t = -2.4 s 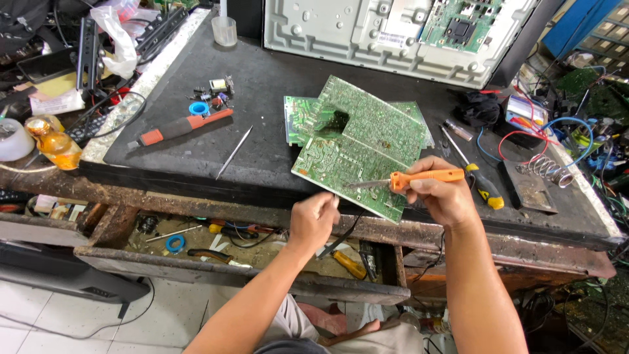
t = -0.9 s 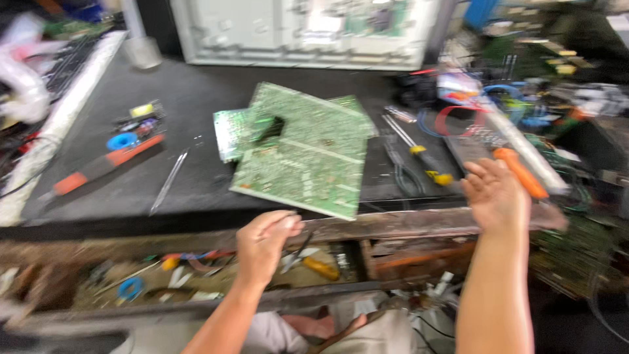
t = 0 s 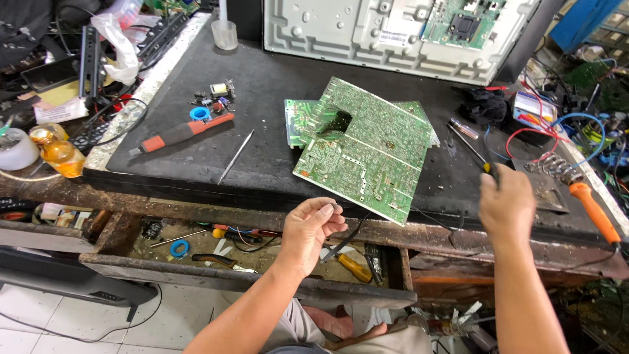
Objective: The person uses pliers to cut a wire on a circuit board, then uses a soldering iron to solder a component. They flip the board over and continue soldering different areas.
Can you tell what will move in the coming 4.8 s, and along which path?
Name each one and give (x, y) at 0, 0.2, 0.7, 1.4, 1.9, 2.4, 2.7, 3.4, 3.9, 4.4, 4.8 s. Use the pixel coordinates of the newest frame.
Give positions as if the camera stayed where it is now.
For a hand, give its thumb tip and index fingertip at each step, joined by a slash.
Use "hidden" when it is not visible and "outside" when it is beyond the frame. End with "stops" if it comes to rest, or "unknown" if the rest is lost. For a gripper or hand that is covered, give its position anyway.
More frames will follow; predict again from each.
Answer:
needle-nose pliers: (490, 162) (471, 197) (365, 249) (360, 248) (358, 252) (355, 252) (352, 261) (357, 252) (360, 251) (393, 285) (404, 231)
tiny electronic component: (334, 206) (334, 204) (343, 206) (345, 210) (345, 214) (347, 219) (345, 228) (346, 212) (353, 221) hidden hidden
left hand: (332, 209)/(335, 204) (331, 207)/(335, 201) (339, 211)/(339, 206) (343, 215)/(343, 211) (342, 217)/(342, 214) (344, 224)/(346, 219) (342, 235)/(343, 227) (343, 216)/(342, 209) (351, 227)/(353, 221) (326, 211)/(327, 206) (356, 238)/(369, 230)
right hand: (487, 177)/(494, 168) (447, 222)/(445, 223) (358, 258)/(351, 260) (354, 259)/(348, 260) (356, 266)/(348, 266) (352, 269)/(339, 264) (347, 276)/(336, 280) (353, 267)/(339, 269) (356, 264)/(340, 266) (381, 291)/(357, 312) (374, 246)/(380, 236)

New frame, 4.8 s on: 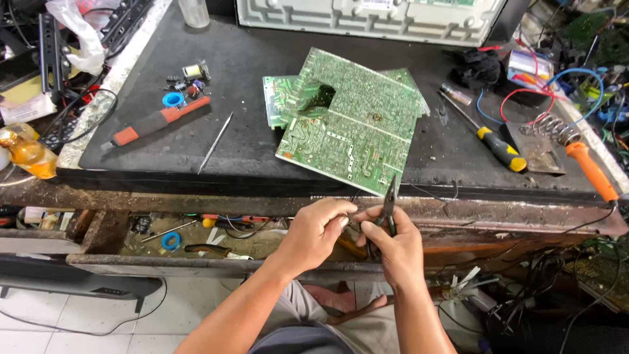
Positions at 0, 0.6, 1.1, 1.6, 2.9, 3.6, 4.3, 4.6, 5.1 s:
needle-nose pliers: (388, 207) (375, 207) (333, 233) stops
left hand: (344, 217)/(357, 208) (337, 206)/(340, 199) (326, 192)/(328, 195) (327, 193)/(328, 198) (322, 192)/(326, 197) (318, 191)/(318, 200) (321, 193)/(322, 198) stops
right hand: (364, 224)/(369, 213) (351, 225)/(359, 215) (330, 245)/(323, 250) stops

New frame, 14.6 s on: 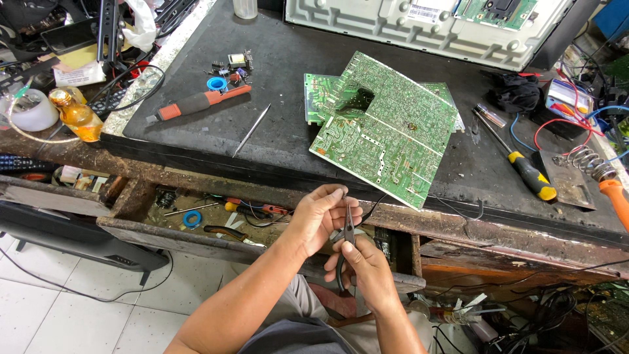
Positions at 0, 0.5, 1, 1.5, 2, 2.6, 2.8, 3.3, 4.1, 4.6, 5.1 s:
needle-nose pliers: (348, 232) (349, 230) (351, 232) (350, 233) (356, 234) (371, 245) (365, 236) (353, 234) stops
tiny electronic component: (344, 195) (347, 197) (350, 201) (351, 203) (356, 205) (346, 192) (344, 189) (345, 194) (344, 198) stops
left hand: (342, 192)/(344, 191) (345, 198)/(348, 197) (346, 203)/(348, 198) (348, 204)/(351, 202) (351, 204)/(367, 218) (349, 194)/(354, 198) (342, 186)/(343, 186) (344, 188)/(343, 190) (343, 192)/(343, 193) stops
right hand: (345, 244)/(336, 249) (346, 242)/(335, 246) (347, 243)/(334, 246) (346, 243)/(332, 246) (349, 245)/(338, 250) (361, 257)/(341, 261) (358, 246)/(348, 246) (349, 245)/(342, 248) (346, 247)/(335, 248) (348, 246)/(336, 249) (344, 245)/(339, 255)

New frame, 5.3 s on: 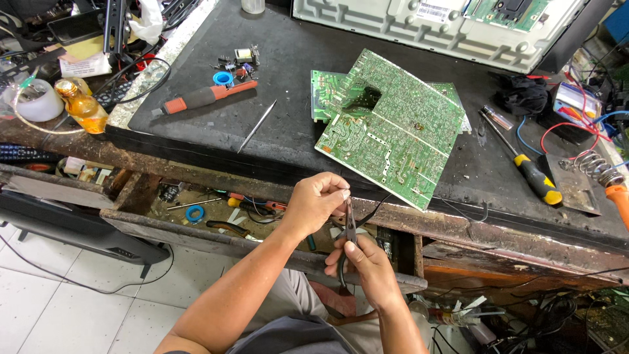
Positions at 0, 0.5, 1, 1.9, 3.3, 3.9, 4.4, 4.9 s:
needle-nose pliers: (350, 232) (347, 234) (347, 234) (356, 229) (351, 237) (353, 237) (354, 237) (358, 243)
tiny electronic component: (349, 197) (346, 198) (344, 193) (355, 200) (349, 205) (349, 206) (354, 204) (359, 212)
left hand: (347, 193)/(348, 193) (347, 192)/(346, 191) (341, 192)/(343, 188) (352, 204)/(351, 199) (348, 207)/(350, 205) (345, 207)/(350, 205) (349, 203)/(361, 200) (355, 211)/(366, 224)
right hand: (346, 244)/(337, 246) (345, 247)/(334, 249) (344, 246)/(333, 247) (352, 241)/(338, 244) (351, 249)/(336, 249) (351, 249)/(338, 248) (348, 247)/(338, 251) (354, 256)/(341, 261)

